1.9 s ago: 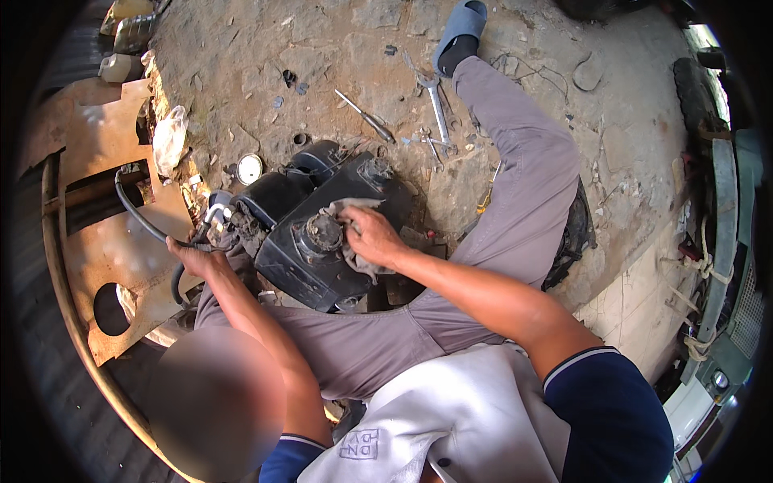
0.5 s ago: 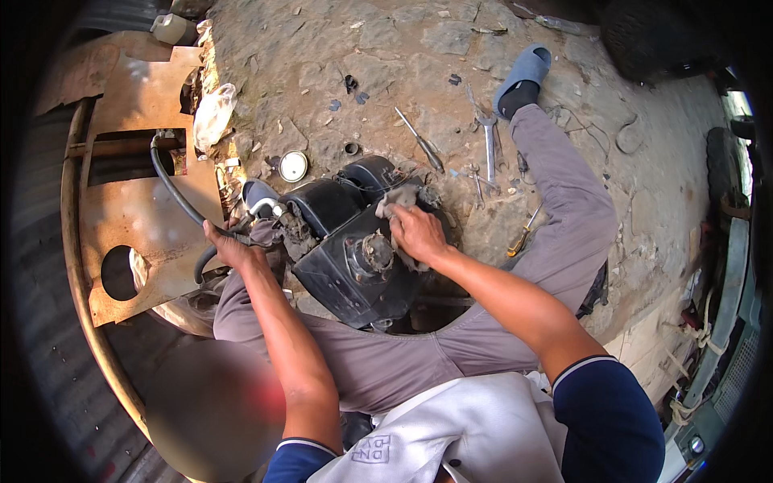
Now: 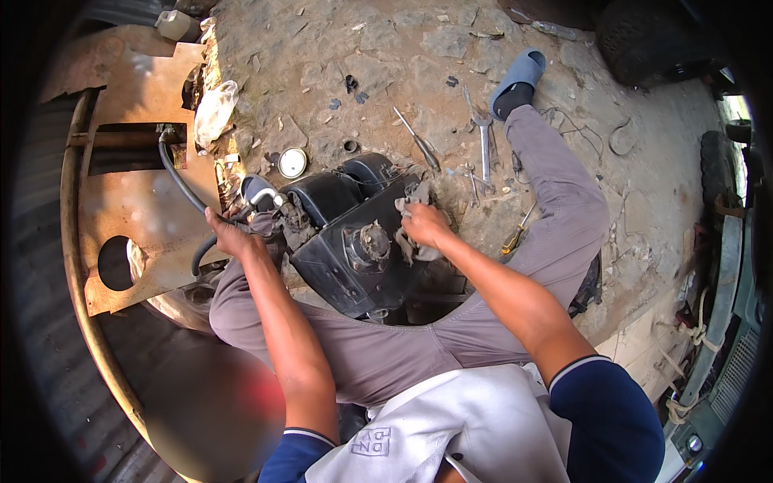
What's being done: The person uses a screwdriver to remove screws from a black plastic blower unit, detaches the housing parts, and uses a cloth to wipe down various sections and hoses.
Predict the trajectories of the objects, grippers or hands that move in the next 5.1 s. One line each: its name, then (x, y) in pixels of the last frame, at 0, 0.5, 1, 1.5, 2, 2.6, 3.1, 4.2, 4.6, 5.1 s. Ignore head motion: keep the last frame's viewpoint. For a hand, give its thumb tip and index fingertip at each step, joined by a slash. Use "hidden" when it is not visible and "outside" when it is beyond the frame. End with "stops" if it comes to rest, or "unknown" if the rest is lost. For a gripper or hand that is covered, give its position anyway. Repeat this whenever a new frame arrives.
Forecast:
black plastic blower unit with hoses: (348, 232) (347, 227) (354, 225) (355, 227) (353, 227) (356, 229) (356, 223) (346, 228) (346, 229) (332, 227)
gray wiping cloth: (412, 229) (394, 231) (382, 302) (389, 276) (403, 269) (425, 222) (439, 245) (397, 214) (389, 169) (417, 196)
left hand: (208, 209)/(218, 204) (206, 204)/(218, 201) (210, 203)/(219, 199) (209, 203)/(221, 199) (207, 207)/(220, 201) (206, 215)/(219, 212) (205, 213)/(214, 211) (207, 215)/(225, 218) (212, 213)/(227, 215) (219, 222)/(232, 224)
right hand: (406, 220)/(406, 211) (393, 235)/(383, 217) (376, 296)/(374, 272) (400, 292)/(381, 267) (397, 265)/(391, 248) (423, 226)/(432, 222) (431, 221)/(435, 222) (390, 199)/(388, 191) (402, 174)/(391, 170) (417, 189)/(412, 187)

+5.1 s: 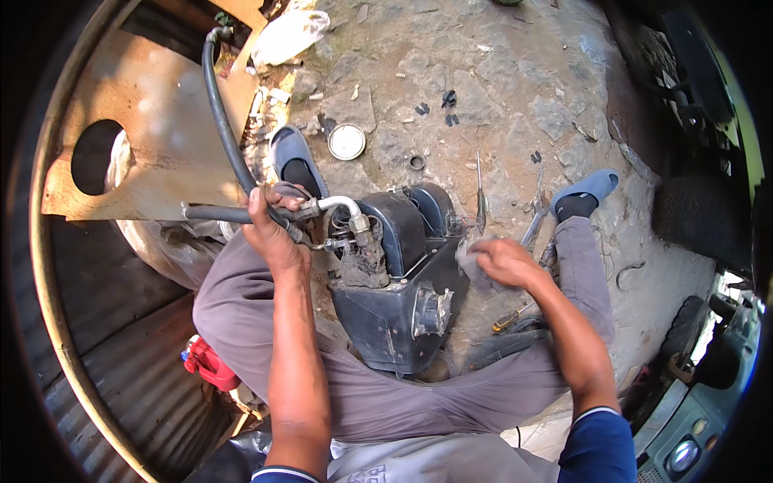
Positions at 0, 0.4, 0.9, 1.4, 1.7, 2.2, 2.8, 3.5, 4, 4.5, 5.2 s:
black plastic blower unit with hoses: (396, 268) (388, 263) (385, 271) (389, 270) (402, 267) (399, 268) (395, 265) (401, 261) (393, 265) (405, 274) (423, 286)
gray wiping cloth: (473, 263) (435, 251) (427, 259) (425, 256) (457, 234) (431, 218) (383, 199) (382, 211) (415, 224) (402, 200) (451, 251)
left hand: (257, 189)/(271, 197) (251, 195)/(273, 197) (254, 191)/(274, 193) (251, 189)/(273, 192) (249, 187)/(272, 192) (244, 188)/(265, 193) (263, 169)/(273, 175) (246, 171)/(256, 177) (240, 180)/(246, 185) (261, 176)/(273, 183) (306, 172)/(321, 187)
right hand: (480, 259)/(471, 250) (453, 264)/(431, 258) (444, 269)/(423, 265) (435, 257)/(418, 251) (460, 232)/(455, 221) (435, 240)/(419, 216) (350, 171)/(353, 171) (355, 174)/(359, 173) (415, 227)/(411, 214) (396, 192)/(394, 187) (447, 237)/(452, 227)

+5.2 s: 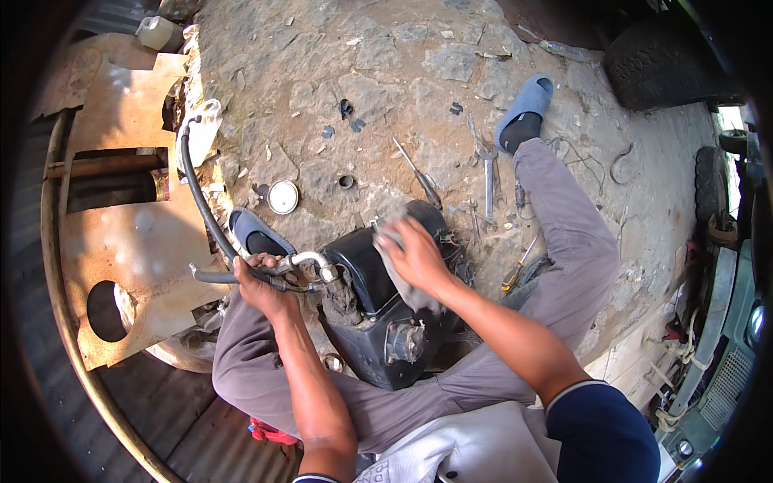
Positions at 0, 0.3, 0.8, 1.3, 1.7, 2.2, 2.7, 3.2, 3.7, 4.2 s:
gray wiping cloth: (393, 251) (369, 206) (389, 291) (373, 292) (394, 269) (453, 241) (444, 226) (404, 188) (450, 215) (445, 225)
right hand: (380, 242)/(384, 229) (362, 229)/(365, 216) (387, 301)/(384, 291) (377, 311)/(371, 306) (397, 289)/(390, 283) (446, 213)/(448, 203) (432, 190)/(439, 190) (404, 201)/(409, 200) (435, 242)/(435, 238) (442, 215)/(442, 213)

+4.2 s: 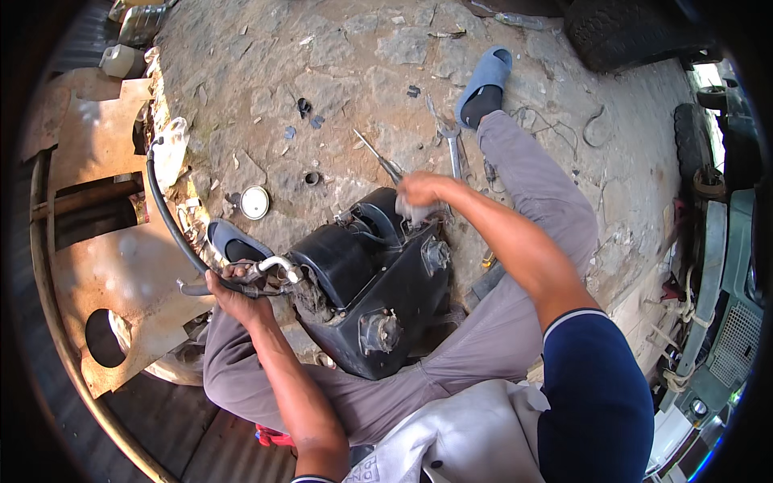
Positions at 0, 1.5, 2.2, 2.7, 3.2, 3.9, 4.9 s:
black plastic blower unit with hoses: (360, 284) (357, 285) (365, 284) (363, 284) (359, 287) (358, 289) (411, 293)
gray wiping cloth: (413, 209) (401, 209) (379, 164) (416, 234) (404, 241) (474, 234) (459, 255)
left hand: (207, 271)/(219, 271) (215, 265)/(229, 265) (207, 268)/(219, 266) (209, 259)/(224, 260) (213, 253)/(227, 254) (215, 245)/(228, 246) (307, 221)/(278, 233)
right hand: (409, 199)/(409, 198) (407, 236)/(395, 230) (379, 209)/(371, 194) (404, 203)/(397, 183) (420, 202)/(423, 197) (464, 242)/(468, 233) (455, 242)/(452, 236)

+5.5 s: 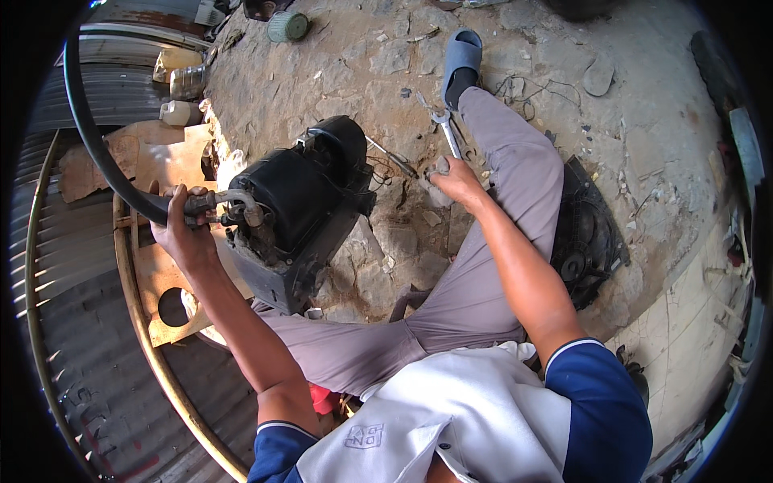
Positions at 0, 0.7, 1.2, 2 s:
black plastic blower unit with hoses: (297, 211) (294, 235) (313, 225) (306, 226)
gray wiping cloth: (438, 185) (446, 185) (446, 191) (426, 168)
left hand: (182, 190)/(158, 182) (221, 203)/(197, 183) (249, 194)/(227, 173) (237, 206)/(217, 185)
right hand: (431, 177)/(437, 171) (441, 174)/(447, 166) (436, 174)/(452, 168) (427, 166)/(426, 156)

